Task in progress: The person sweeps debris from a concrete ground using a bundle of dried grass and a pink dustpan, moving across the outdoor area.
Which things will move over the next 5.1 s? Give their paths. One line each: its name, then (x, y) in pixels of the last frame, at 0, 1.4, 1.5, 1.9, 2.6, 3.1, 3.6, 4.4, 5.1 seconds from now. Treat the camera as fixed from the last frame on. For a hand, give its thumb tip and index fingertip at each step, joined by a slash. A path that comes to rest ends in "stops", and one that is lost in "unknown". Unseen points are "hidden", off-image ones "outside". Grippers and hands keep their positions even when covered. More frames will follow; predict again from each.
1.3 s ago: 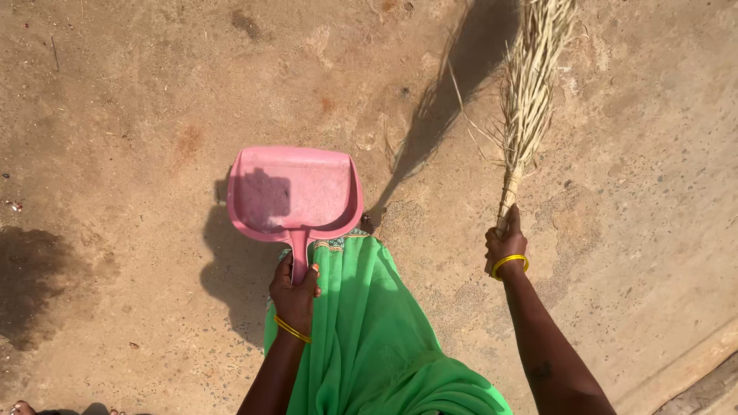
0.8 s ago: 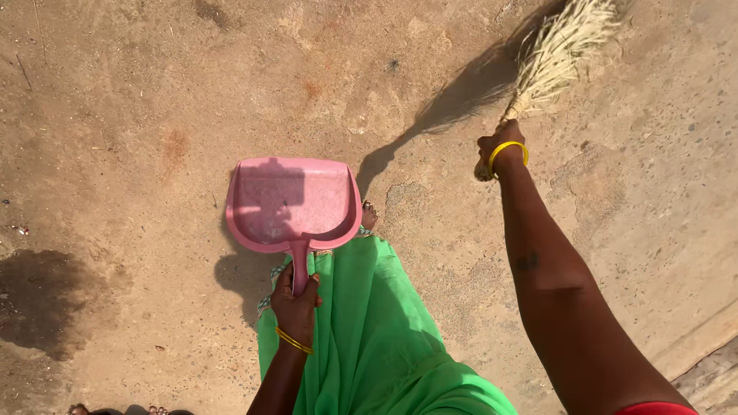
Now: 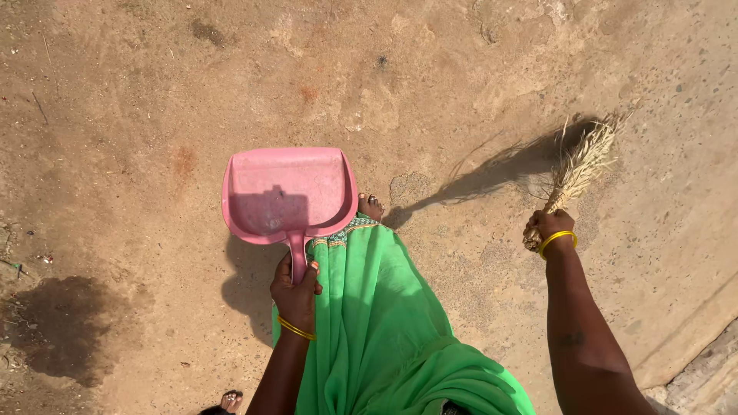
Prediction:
pink plastic dustpan: (291, 203) (367, 273) (386, 277) (452, 307) (436, 261) (379, 164) (376, 124) outside outside
dried grass broom: (575, 176) (466, 286) (420, 255) (486, 301) (509, 281) (498, 177) (576, 236) (670, 151) outside
left hand: (315, 264)/(304, 251) (351, 330)/(346, 310) (364, 335)/(359, 314) (428, 358)/(425, 340) (418, 316)/(413, 298) (368, 233)/(359, 213) (367, 201)/(359, 180) (438, 65)/(427, 47) outside
right hand: (534, 211)/(540, 212) (401, 360)/(431, 341) (389, 371)/(407, 337) outside/(475, 388) (445, 339)/(471, 324) (464, 320)/(480, 308) (530, 251)/(532, 254) (618, 199)/(626, 197) outside

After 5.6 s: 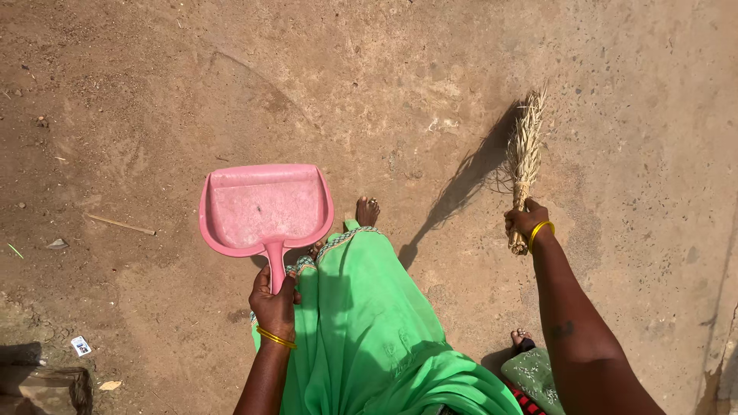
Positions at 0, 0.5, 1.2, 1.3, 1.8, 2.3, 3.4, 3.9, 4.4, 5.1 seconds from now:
pink plastic dustpan: (268, 217) (259, 185) (288, 146) (289, 143) (295, 92) (255, 54) outside outside outside outside
dried grass broom: (526, 165) (316, 94) (465, 81) (419, 68) (475, 29) outside outside outside outside outside
left hand: (291, 274)/(278, 261) (288, 244)/(275, 233) (314, 202)/(300, 192) (316, 199)/(301, 189) (318, 154)/(305, 144) (272, 113)/(259, 104) (257, 14)/(245, 8) outside outside outside
right hand: (508, 214)/(527, 200) (375, 189)/(374, 156) (428, 150)/(437, 137) (402, 163)/(418, 131) (470, 140)/(486, 112) (405, 94)/(416, 70) (382, 31)/(400, 1) outside outside outside

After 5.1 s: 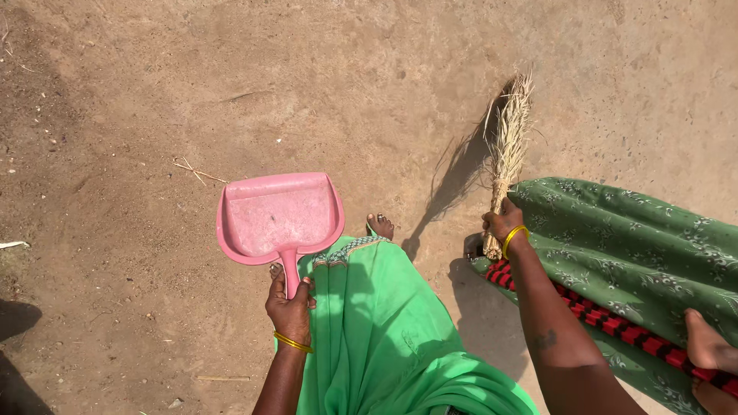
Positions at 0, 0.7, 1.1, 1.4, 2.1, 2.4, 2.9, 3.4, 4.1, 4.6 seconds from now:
pink plastic dustpan: (281, 225) (181, 249) (192, 246) (177, 253) (194, 218) (190, 177) (231, 140) (214, 147) (123, 214) (45, 245)
dried grass broom: (507, 159) (292, 163) (437, 196) (273, 160) (470, 142) (280, 99) (484, 56) (336, 13) (394, 102) (161, 184)
left hand: (307, 280)/(294, 267) (214, 305)/(203, 291) (216, 306)/(206, 291) (206, 311)/(194, 297) (220, 276)/(211, 265) (222, 236)/(208, 224) (253, 196)/(242, 184) (246, 199)/(233, 187) (161, 270)/(150, 259) (92, 306)/(81, 297)
right hand: (484, 212)/(490, 205) (340, 278)/(345, 239) (408, 237)/(417, 234) (307, 256)/(307, 216) (442, 174)/(448, 175) (316, 211)/(320, 172) (459, 149)/(476, 132) (342, 125)/(352, 89) (368, 178)/(378, 169) (234, 283)/(235, 242)

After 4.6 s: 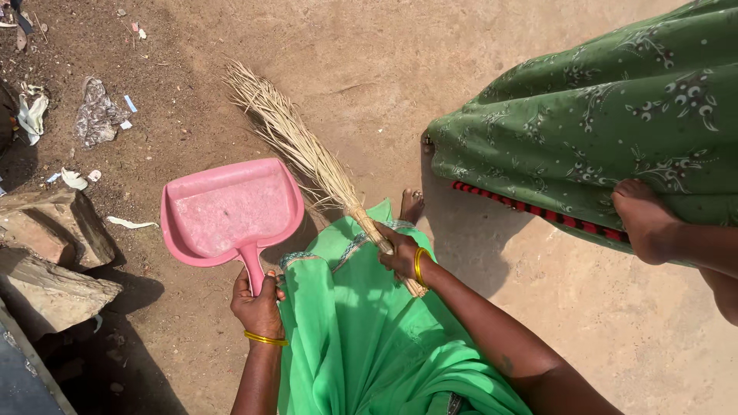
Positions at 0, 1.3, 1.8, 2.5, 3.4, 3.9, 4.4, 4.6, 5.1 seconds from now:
pink plastic dustpan: (234, 219) (212, 211) (198, 226) (198, 194) (243, 114) (255, 62) (203, 53) (190, 36) outside
dried grass broom: (317, 167) (420, 170) (308, 195) (310, 137) (405, 57) (428, 43) outside outside (387, 10)
left hand: (271, 274)/(260, 266) (254, 266)/(241, 256) (242, 280)/(231, 273) (243, 246)/(234, 241) (281, 174)/(269, 164) (286, 127)/(271, 116) (233, 116)/(222, 107) (223, 99)/(215, 92) (267, 55)/(255, 42)
right hand: (382, 259)/(376, 222) (413, 264)/(425, 232) (382, 288)/(373, 250) (370, 226)/(364, 191) (407, 168)/(418, 132) (456, 157)/(464, 123) (421, 16)/(433, 10) (337, 53)/(326, 17) (419, 141)/(426, 103)

